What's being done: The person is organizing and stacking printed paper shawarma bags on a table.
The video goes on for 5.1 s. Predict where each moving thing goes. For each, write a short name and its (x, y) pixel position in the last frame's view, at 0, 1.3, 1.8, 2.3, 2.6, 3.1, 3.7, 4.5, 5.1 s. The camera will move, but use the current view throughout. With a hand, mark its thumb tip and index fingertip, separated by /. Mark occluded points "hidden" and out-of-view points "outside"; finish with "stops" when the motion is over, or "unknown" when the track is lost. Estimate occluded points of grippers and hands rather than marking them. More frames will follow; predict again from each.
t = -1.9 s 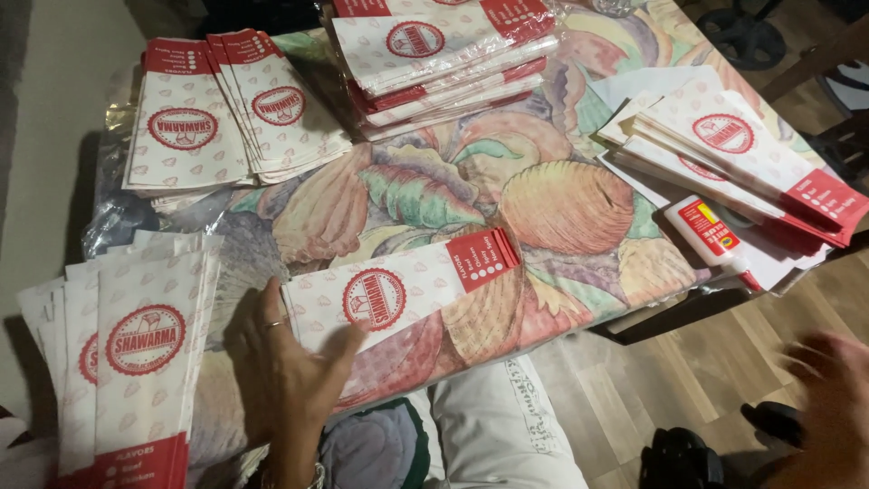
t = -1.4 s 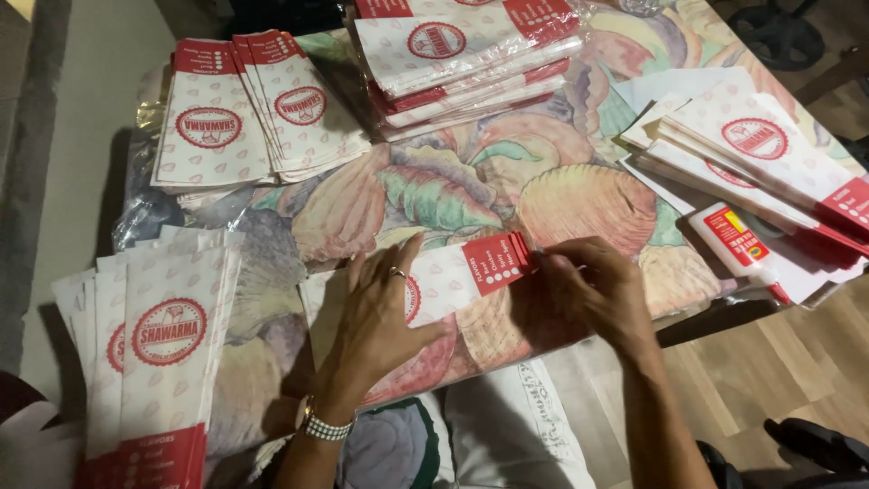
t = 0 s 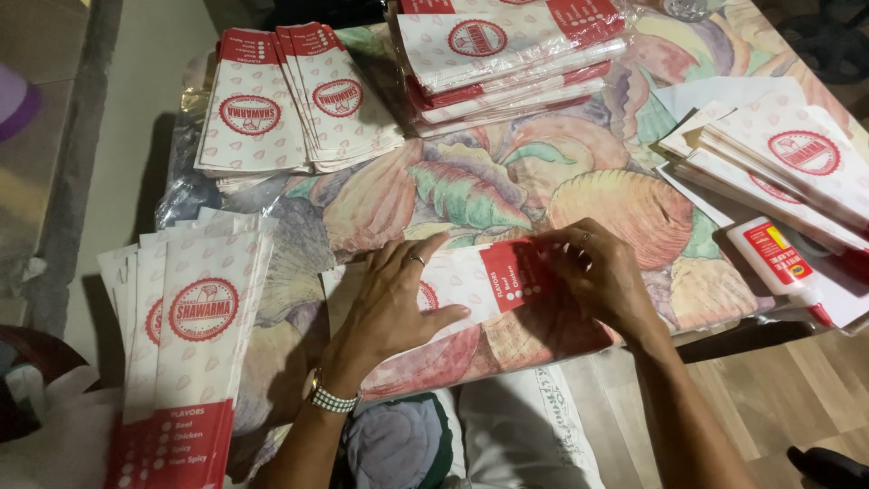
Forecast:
stack of folded shawarma bags: (448, 288) (449, 308) (437, 312) (446, 308) (451, 311) (451, 289) (443, 290) (447, 295) (445, 299)
left hand: (468, 323)/(444, 234) (418, 310)/(408, 259) (359, 301)/(328, 255) (383, 317)/(323, 270) (385, 317)/(329, 278) (372, 301)/(341, 271) (377, 322)/(327, 275) (386, 329)/(343, 281) (385, 323)/(342, 275)
right hand: (546, 260)/(539, 239) (563, 301)/(552, 281) (543, 295)/(541, 265) (524, 296)/(552, 239) (527, 292)/(549, 250) (532, 297)/(553, 226) (579, 280)/(568, 253) (569, 265)/(565, 247) (549, 281)/(558, 267)

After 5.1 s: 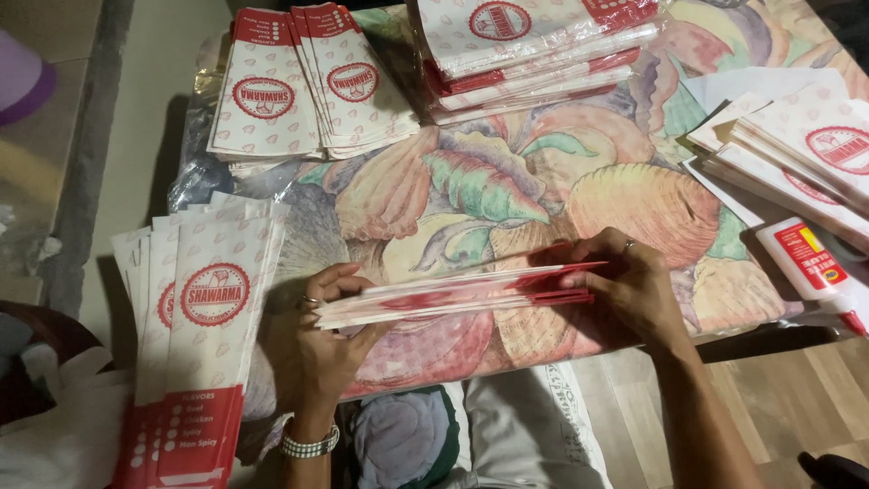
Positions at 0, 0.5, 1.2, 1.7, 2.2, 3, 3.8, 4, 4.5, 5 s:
right hand: (567, 279)/(577, 265) (581, 270)/(583, 253) (600, 265)/(590, 253) (591, 268)/(583, 258) (589, 274)/(579, 268) (574, 275)/(560, 245) (576, 262)/(565, 254) (565, 271)/(553, 258) (572, 278)/(559, 264) (582, 296)/(559, 272)

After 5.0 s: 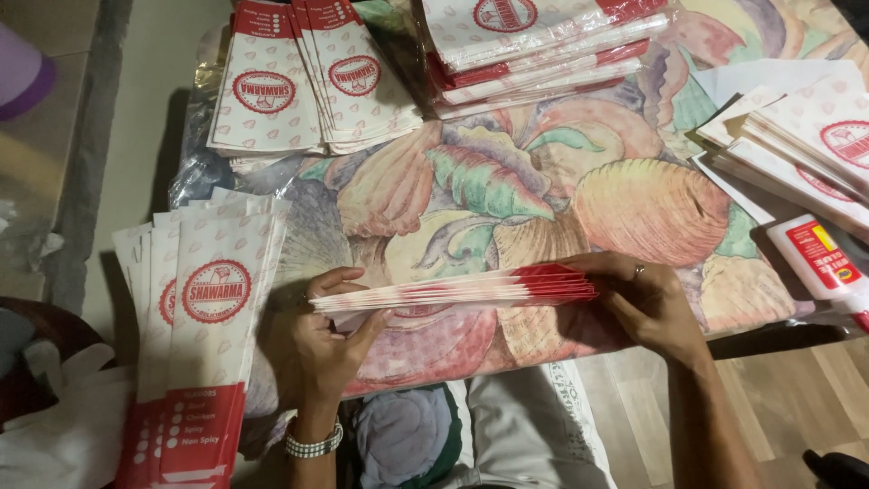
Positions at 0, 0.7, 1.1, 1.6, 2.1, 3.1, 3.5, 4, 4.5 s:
stack of folded shawarma bags: (456, 291) (451, 290) (452, 293) (454, 308) (459, 322) (583, 488) (567, 480) (576, 436) (530, 414)
left hand: (392, 311)/(359, 274) (397, 322)/(362, 272) (398, 323)/(360, 273) (388, 321)/(362, 285) (385, 329)/(360, 296) outside/(581, 465) (584, 456)/(577, 464) (571, 411)/(564, 419) (542, 391)/(539, 407)
right hand: (588, 294)/(565, 269) (543, 307)/(559, 243) (593, 309)/(591, 271) (566, 312)/(566, 276) (582, 324)/(579, 303) (586, 471)/(596, 444) (599, 473)/(594, 449) (588, 425)/(588, 421) (628, 412)/(612, 385)

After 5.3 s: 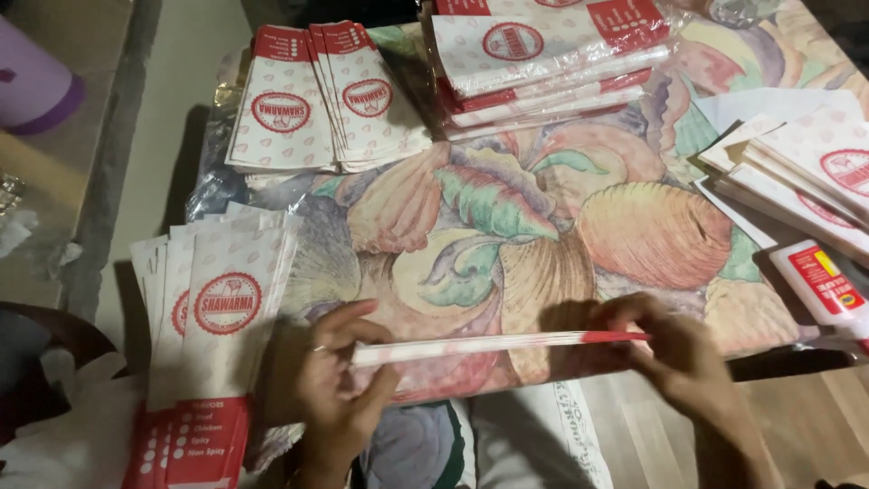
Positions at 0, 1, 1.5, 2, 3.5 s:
stack of folded shawarma bags: (496, 344) (681, 244) (815, 172) stops
loose pile of shawarma bags: (202, 342) (202, 342) (230, 350) (280, 341) (284, 336)
single shawarma paper bag: (224, 336) (224, 336) (317, 333) (462, 297) (519, 268)
left hand: (399, 359)/(373, 307) (171, 364)/(143, 332) (270, 342)/(237, 301) (422, 298)/(360, 259) (529, 363)/(532, 367)

